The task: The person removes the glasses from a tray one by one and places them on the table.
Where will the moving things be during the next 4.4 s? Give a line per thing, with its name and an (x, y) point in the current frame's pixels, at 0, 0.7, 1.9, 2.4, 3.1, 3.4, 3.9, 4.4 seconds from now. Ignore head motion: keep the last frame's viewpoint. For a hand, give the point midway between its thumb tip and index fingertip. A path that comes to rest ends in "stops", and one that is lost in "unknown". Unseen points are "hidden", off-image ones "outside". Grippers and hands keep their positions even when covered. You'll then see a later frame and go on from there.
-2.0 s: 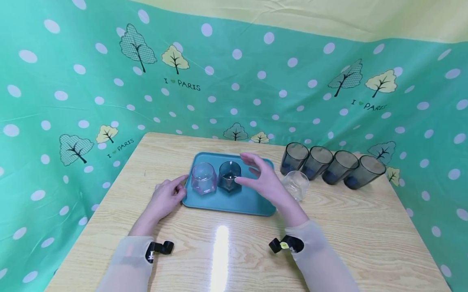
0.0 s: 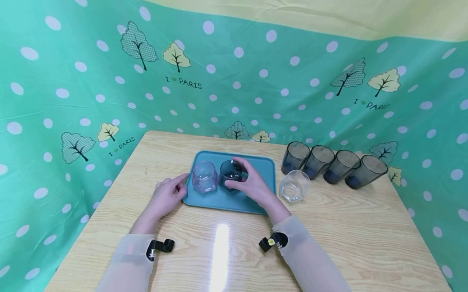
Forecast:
short smoky gray faceted glass: (231, 174) (231, 175) (232, 174) (236, 174) (251, 173) (264, 171) (291, 167) (318, 165)
right hand: (226, 170) (226, 170) (227, 169) (232, 169) (250, 167) (264, 165) (292, 161) (318, 160)

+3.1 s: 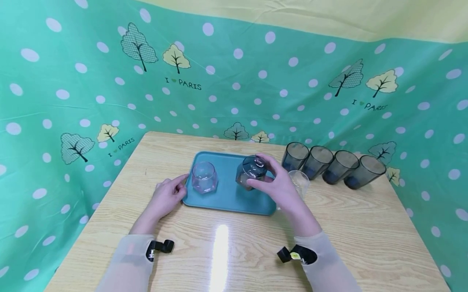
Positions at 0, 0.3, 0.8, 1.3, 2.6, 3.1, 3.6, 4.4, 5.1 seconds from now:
short smoky gray faceted glass: (251, 173) (263, 171) (290, 167) (317, 165) (332, 182) (325, 188) (323, 189) stops
right hand: (250, 167) (263, 165) (291, 161) (317, 160) (335, 176) (328, 182) stops

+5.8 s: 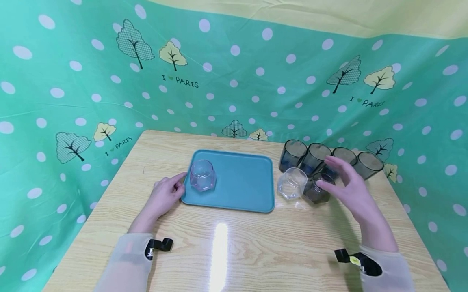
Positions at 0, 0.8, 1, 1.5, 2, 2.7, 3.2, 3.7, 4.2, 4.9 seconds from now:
right hand: (323, 169) (288, 160) (274, 160) (249, 157) (225, 162) (206, 168) (201, 170) (198, 172) stops

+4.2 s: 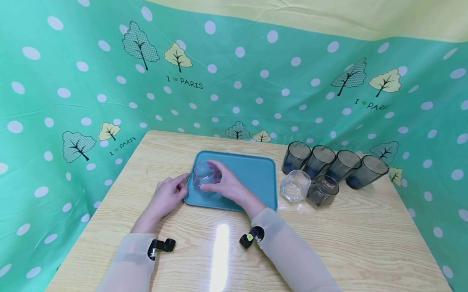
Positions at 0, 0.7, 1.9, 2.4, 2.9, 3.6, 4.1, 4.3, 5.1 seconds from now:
short pale pink faceted glass: (205, 177) (207, 178) (210, 179) (214, 181) (219, 181) (228, 179) (238, 178) (244, 177) (271, 174)
right hand: (199, 174) (200, 175) (204, 177) (208, 178) (214, 179) (223, 178) (232, 178) (238, 177) (267, 174)

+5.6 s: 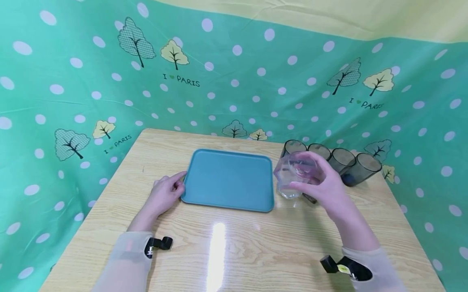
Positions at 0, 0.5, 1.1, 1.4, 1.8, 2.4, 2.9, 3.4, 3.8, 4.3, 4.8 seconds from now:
short pale pink faceted glass: (294, 172) (323, 169) (349, 168) (357, 168) (362, 175) (360, 182) (357, 188) (350, 190) stops
right hand: (293, 169) (323, 167) (350, 167) (357, 169) (364, 173) (360, 181) (357, 185) (353, 186) stops

